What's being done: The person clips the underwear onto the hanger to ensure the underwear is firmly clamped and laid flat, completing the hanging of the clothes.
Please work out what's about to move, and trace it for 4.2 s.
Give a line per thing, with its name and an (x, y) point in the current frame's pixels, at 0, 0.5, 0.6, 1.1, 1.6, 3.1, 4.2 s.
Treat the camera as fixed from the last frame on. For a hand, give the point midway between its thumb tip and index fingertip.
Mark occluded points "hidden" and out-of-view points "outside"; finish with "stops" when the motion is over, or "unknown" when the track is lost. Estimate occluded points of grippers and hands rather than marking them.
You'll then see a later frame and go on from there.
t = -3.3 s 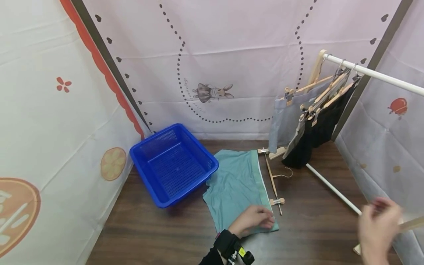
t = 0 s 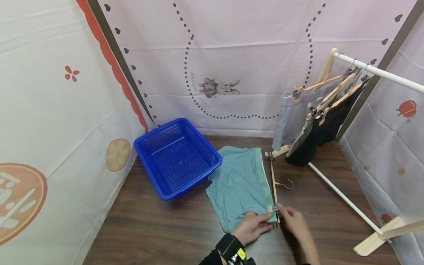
teal underwear: (241, 185) (242, 176) (242, 176) (249, 194) (249, 197) (246, 197) (246, 198)
left hand: (262, 213) (247, 194) (247, 184) (250, 151) (250, 151) (251, 148) (254, 146)
right hand: (270, 209) (274, 181) (271, 172) (261, 157) stops

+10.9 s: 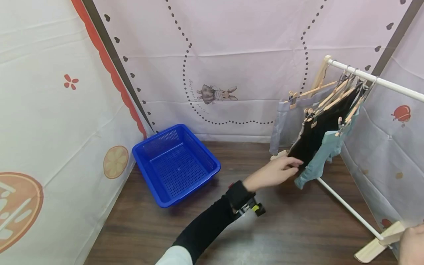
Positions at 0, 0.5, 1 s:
left hand: (290, 165) (239, 178) unknown

